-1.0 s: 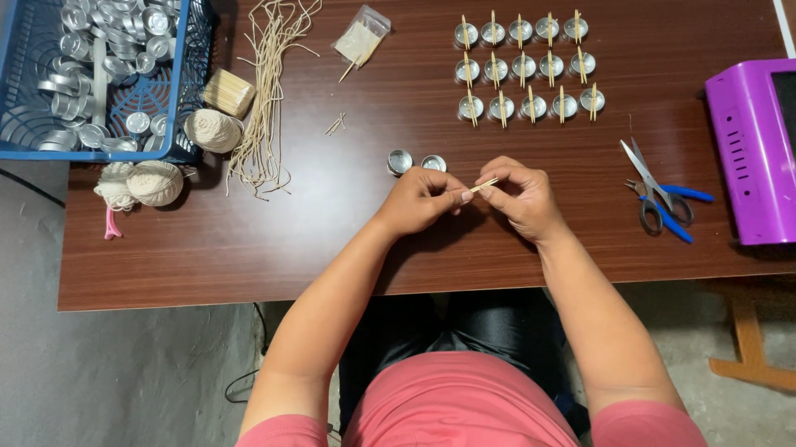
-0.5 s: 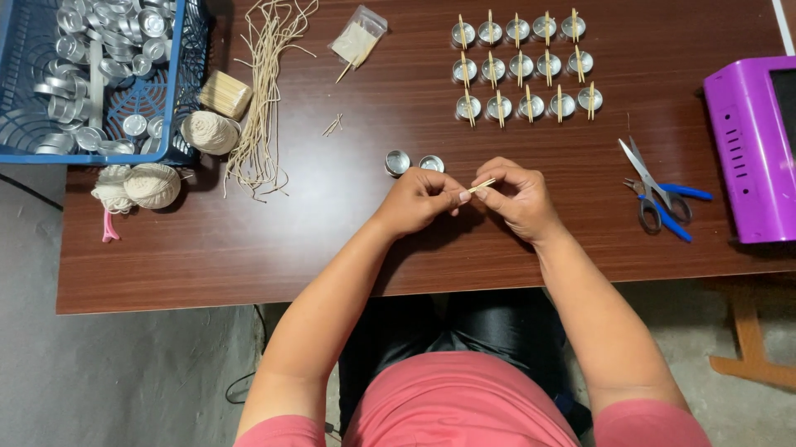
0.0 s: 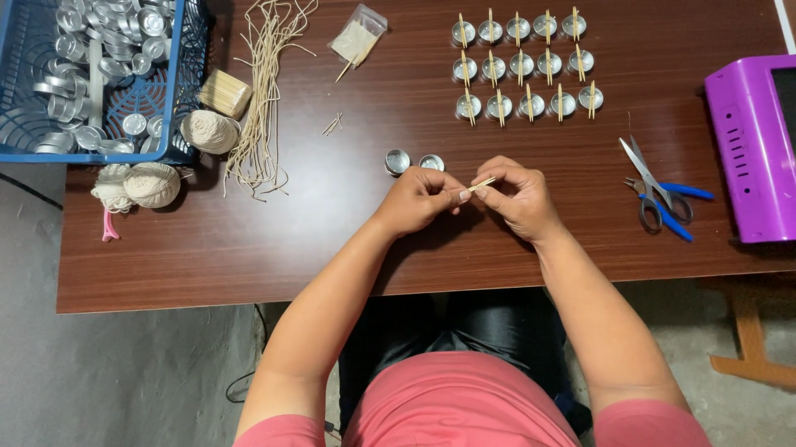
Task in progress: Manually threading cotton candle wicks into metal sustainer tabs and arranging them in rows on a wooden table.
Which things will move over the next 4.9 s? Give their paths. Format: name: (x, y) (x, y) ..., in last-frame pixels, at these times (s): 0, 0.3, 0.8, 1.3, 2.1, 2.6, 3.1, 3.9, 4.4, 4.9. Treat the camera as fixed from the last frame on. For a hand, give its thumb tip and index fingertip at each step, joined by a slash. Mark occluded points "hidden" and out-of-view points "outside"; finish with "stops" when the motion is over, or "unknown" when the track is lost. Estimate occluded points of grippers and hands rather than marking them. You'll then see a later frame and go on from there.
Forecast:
wooden stick wick holder with short wick: (480, 185) (480, 183) (476, 167) (465, 160) (472, 167) (441, 169) (434, 169) (435, 168) (442, 167) (523, 147)
small aluminum tealight cup: (432, 165) (432, 165) (432, 165) (432, 165) (432, 165) (432, 165) (432, 165) (432, 165) (440, 168) (519, 150)
left hand: (468, 195)/(471, 196) (467, 192)/(471, 191) (468, 178)/(471, 175) (463, 172)/(467, 164) (472, 180)/(475, 166) (377, 147)/(383, 156) (380, 144)/(383, 153) (383, 145)/(384, 153) stops
right hand: (473, 190)/(473, 185) (474, 188)/(473, 180) (503, 169)/(495, 165) (501, 160)/(493, 185) (462, 188)/(463, 193) (447, 193)/(447, 200) (440, 192)/(442, 201) (428, 191)/(455, 144) (435, 182)/(455, 139) (513, 163)/(543, 134)

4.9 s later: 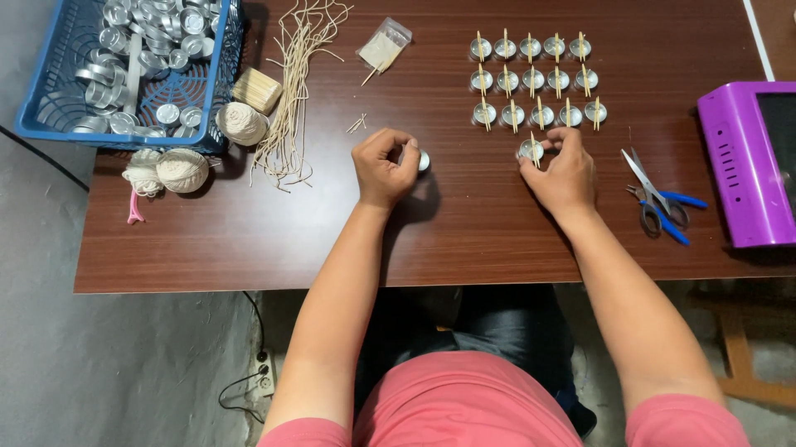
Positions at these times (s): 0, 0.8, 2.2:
small aluminum tealight cup: (420, 160) (415, 159) (385, 141)
left hand: (412, 139)/(413, 145) (422, 177)/(418, 141) (347, 128)/(344, 129)
right hand: (522, 165)/(552, 138) (482, 215)/(491, 189) (476, 214)/(484, 193)

